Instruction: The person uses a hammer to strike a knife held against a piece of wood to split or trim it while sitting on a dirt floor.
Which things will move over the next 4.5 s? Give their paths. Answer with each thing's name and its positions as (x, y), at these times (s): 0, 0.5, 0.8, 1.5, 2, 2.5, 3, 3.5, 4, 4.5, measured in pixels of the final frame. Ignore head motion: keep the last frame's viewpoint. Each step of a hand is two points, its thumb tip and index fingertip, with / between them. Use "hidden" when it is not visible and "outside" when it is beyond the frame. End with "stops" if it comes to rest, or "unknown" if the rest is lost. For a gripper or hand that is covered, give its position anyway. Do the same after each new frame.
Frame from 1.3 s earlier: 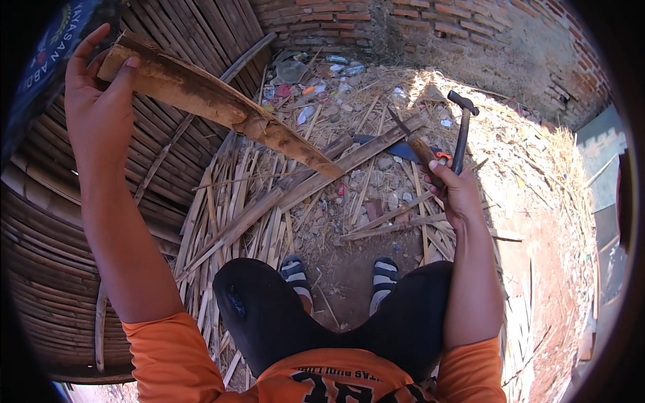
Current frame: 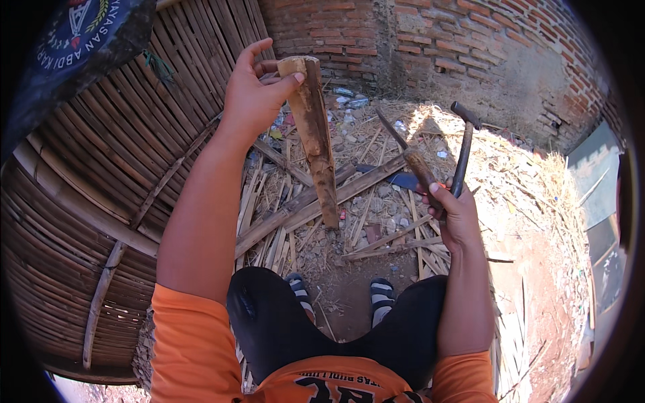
split bamboo piece: (315, 141) (318, 140) (316, 143) (299, 159) (299, 159) (299, 159) (285, 152) (273, 136) stops
wooden-handled knife: (410, 155) (373, 78) (341, 79) (287, 97) (273, 95) (250, 101) (242, 109) (235, 110) (223, 109) (221, 109)
hammer: (466, 146) (483, 88) (464, 85) (387, 110) (492, 104) (378, 85) (381, 114) (368, 113) (355, 113) (357, 113)
left hand: (299, 74)/(271, 45) (317, 75)/(284, 60) (316, 75)/(286, 60) (303, 150)/(289, 159) (244, 159)/(246, 159) (205, 178)/(212, 175) (210, 174)/(207, 175) (215, 175)/(209, 170) (209, 172)/(190, 142) (208, 174)/(188, 143)
right hand: (433, 183)/(442, 183) (424, 148)/(447, 144) (397, 159)/(423, 151) (293, 192)/(331, 184) (427, 124)/(431, 131) (338, 132)/(356, 131) (310, 144)/(334, 148) (300, 138)/(320, 144) (292, 136)/(312, 142) (291, 137)/(313, 142)

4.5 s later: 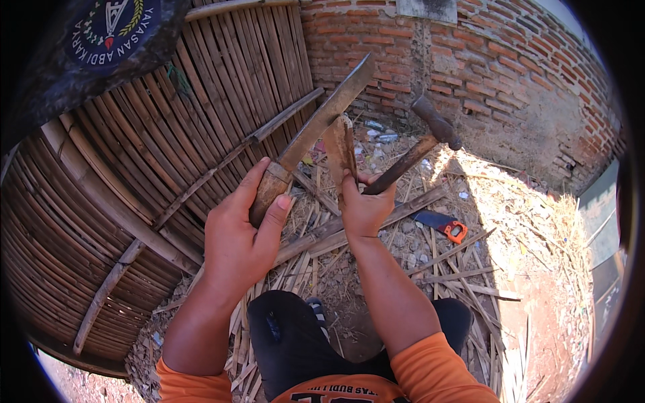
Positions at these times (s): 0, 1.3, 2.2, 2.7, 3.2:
split bamboo piece: (342, 169) (340, 198) stops
hammer: (411, 158) (419, 37) (420, 44) (408, 70) (423, 52)
left hand: (287, 199)/(265, 164) (274, 193)/(256, 155) (283, 207)/(264, 163) stops
right hand: (349, 172)/(368, 179) (453, 89)/(460, 100) (457, 90)/(472, 108) (448, 101)/(460, 119) (455, 96)/(466, 110)

